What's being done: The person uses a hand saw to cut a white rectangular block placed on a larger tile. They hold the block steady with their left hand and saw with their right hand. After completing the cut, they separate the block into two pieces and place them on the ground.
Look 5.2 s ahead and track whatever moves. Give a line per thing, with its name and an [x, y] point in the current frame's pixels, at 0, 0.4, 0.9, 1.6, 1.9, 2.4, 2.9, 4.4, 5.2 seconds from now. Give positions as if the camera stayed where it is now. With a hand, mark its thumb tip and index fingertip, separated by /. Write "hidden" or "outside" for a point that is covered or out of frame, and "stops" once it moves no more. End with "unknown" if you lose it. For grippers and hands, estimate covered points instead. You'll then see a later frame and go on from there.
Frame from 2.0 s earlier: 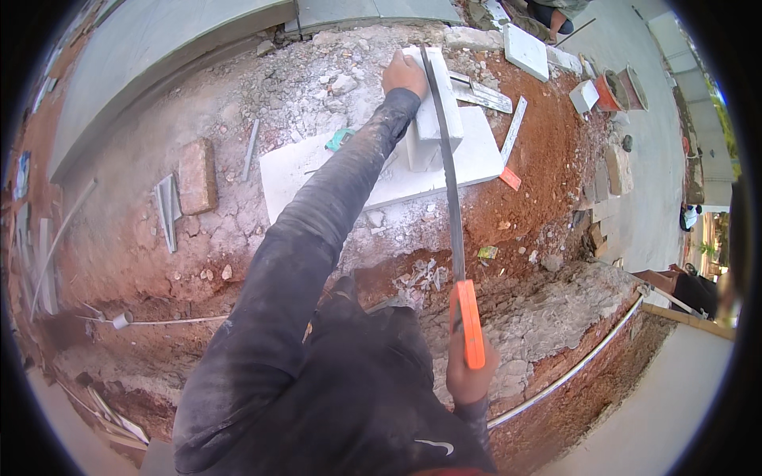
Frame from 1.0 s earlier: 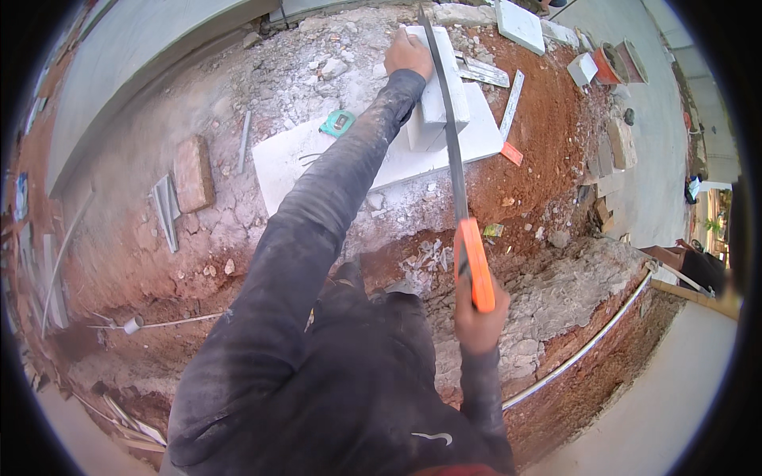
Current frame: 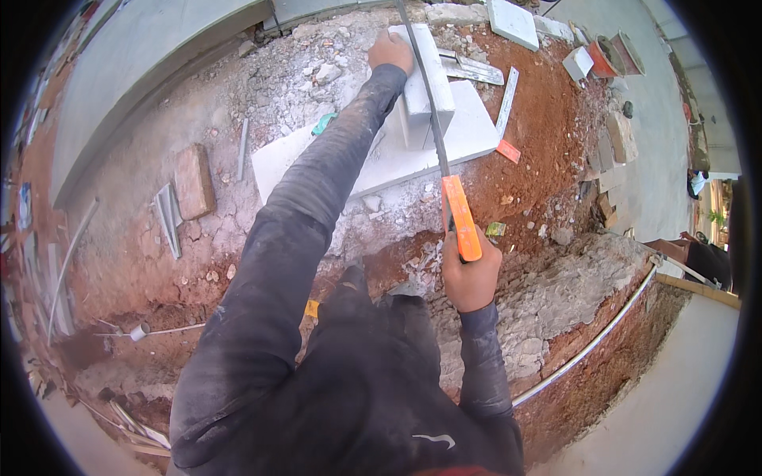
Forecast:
hand saw with orange handle: [442, 155] [446, 151] [446, 172] [448, 149] [466, 216] [453, 152] [449, 144] [456, 232] [467, 233]
left hand: [395, 34]/[390, 33] [394, 31]/[390, 32] [399, 35]/[393, 33] [402, 33]/[394, 29] [411, 35]/[402, 32] [406, 37]/[399, 36] [404, 36]/[398, 37] [416, 31]/[409, 28] [425, 32]/[418, 31]
right hand: [452, 244]/[456, 250] [457, 242]/[461, 243] [462, 270]/[464, 267] [466, 227]/[468, 233] [470, 301]/[471, 293] [460, 237]/[462, 237] [464, 231]/[466, 234] [451, 306]/[453, 301] [465, 309]/[466, 305]

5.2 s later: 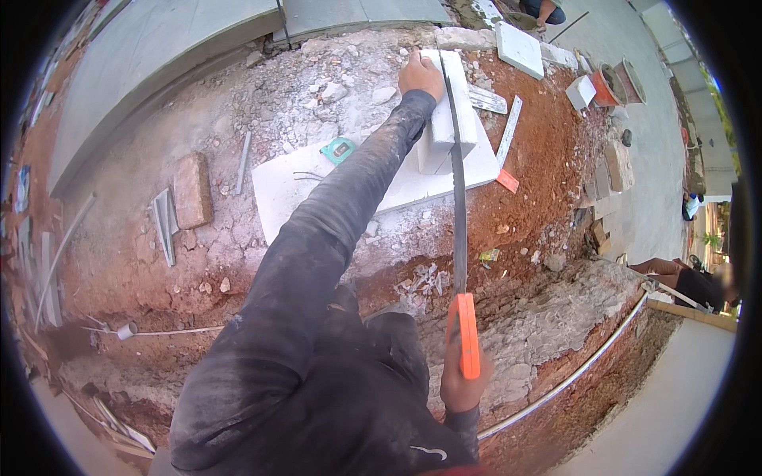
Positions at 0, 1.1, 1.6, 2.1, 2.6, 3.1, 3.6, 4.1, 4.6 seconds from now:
hand saw with orange handle: [460, 262] [460, 245] [467, 261] [466, 223] [461, 179] [457, 187] [460, 211] [473, 251] [481, 257]
left hand: [425, 57]/[418, 55] [414, 50]/[409, 57] [430, 55]/[427, 62] [435, 55]/[433, 62] [427, 58]/[424, 64] [424, 53]/[421, 63] [415, 47]/[411, 56] [432, 55]/[429, 62] [443, 61]/[438, 64]
right hand: [456, 335]/[457, 332] [460, 329]/[462, 329] [466, 332]/[467, 323] [465, 299]/[464, 292] [463, 254]/[466, 258] [460, 258]/[463, 263] [462, 282]/[462, 284] [476, 334]/[474, 324] [484, 338]/[483, 327]

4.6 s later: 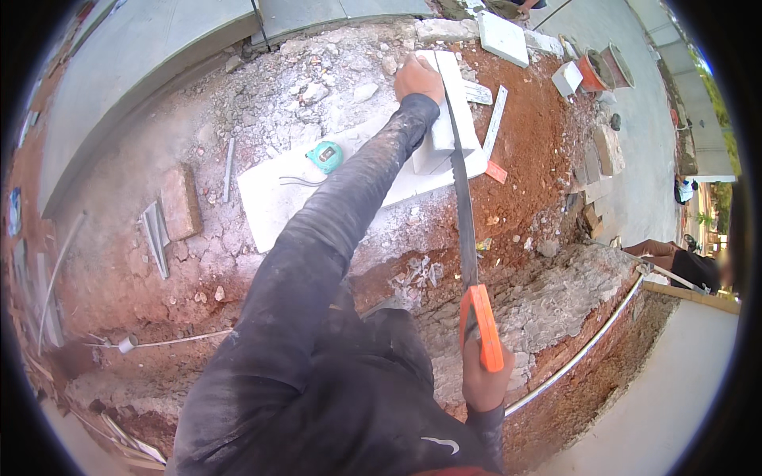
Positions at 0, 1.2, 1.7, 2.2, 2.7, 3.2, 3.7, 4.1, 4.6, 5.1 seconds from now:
hand saw with orange handle: [468, 255] [459, 262] [458, 263] [460, 219] [451, 187] [449, 179] [451, 191] [443, 274] [445, 256] [449, 215]
left hand: [421, 56]/[416, 59] [404, 46]/[398, 53] [416, 55]/[407, 52] [422, 56]/[418, 58] [419, 55]/[412, 59] [413, 51]/[407, 56] [422, 53]/[400, 47] [402, 35]/[388, 27] [395, 37]/[391, 31] [394, 35]/[386, 29]
right hand: [476, 335]/[474, 324] [464, 343]/[464, 338] [459, 332]/[461, 335] [463, 298]/[462, 297] [456, 257]/[460, 263] [461, 247]/[461, 248] [443, 252]/[445, 251] [439, 338]/[439, 336] [437, 326]/[441, 317] [437, 284]/[439, 275]

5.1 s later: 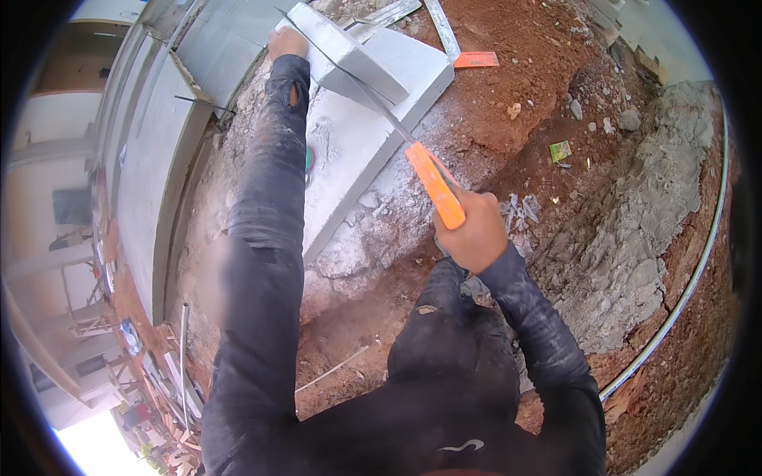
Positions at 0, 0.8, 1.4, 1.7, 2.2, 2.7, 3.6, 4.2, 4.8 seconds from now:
hand saw with orange handle: [404, 132] [451, 214] [369, 103] [437, 179] [380, 106] [415, 123] [388, 102] [415, 138] [464, 194]
left hand: [285, 29]/[282, 29] [292, 26]/[282, 27] [293, 23]/[288, 26] [306, 17]/[298, 21] [299, 4]/[293, 21] [305, 9]/[310, 17] [299, 18]/[300, 23] [307, 23]/[301, 29] [302, 21]/[288, 22]
right hand: [440, 220]/[441, 208] [481, 285]/[477, 267] [417, 160]/[432, 165] [480, 278]/[483, 274] [416, 171]/[436, 171] [462, 196]/[472, 203] [445, 169]/[458, 179] [467, 213]/[477, 223] [497, 265]/[497, 266]

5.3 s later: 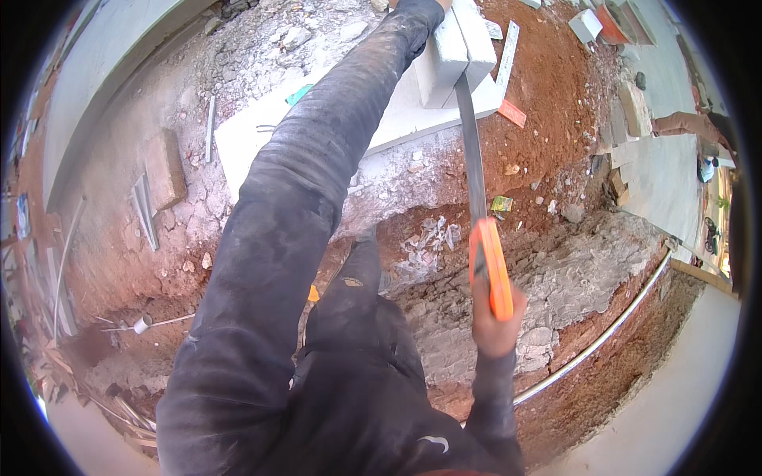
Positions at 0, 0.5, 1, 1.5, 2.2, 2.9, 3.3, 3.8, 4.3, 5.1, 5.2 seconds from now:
hand saw with orange handle: [476, 190] [468, 134] [459, 112] [464, 111] [473, 175] [474, 197] [467, 133] [466, 147] [462, 146] [473, 130] [465, 115]
right hand: [479, 279]/[477, 285] [473, 216]/[475, 231] [471, 182]/[473, 196] [483, 188]/[485, 207] [484, 258]/[481, 263] [476, 282]/[476, 286] [480, 229]/[481, 239] [472, 239]/[472, 245] [472, 235]/[473, 245] [483, 226]/[484, 238] [479, 196]/[480, 207]

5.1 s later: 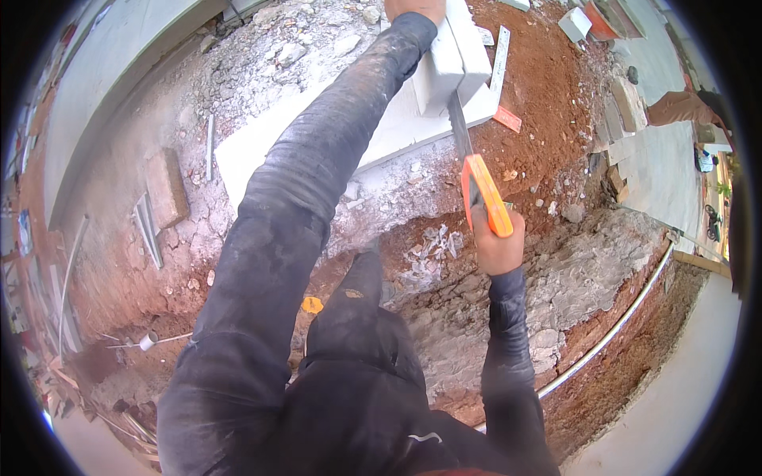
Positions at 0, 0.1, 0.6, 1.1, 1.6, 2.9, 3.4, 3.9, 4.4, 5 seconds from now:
hand saw with orange handle: [462, 138] [453, 124] [448, 121] [451, 114] [466, 138] [456, 129] [452, 117] [458, 135] [460, 137] [449, 105]
right hand: [480, 232]/[481, 244] [473, 203]/[475, 214] [463, 192]/[466, 206] [468, 195]/[471, 204] [466, 225]/[468, 228] [470, 224]/[470, 224] [466, 214]/[466, 217] [473, 227]/[473, 233] [475, 224]/[475, 227] [468, 168]/[471, 179]

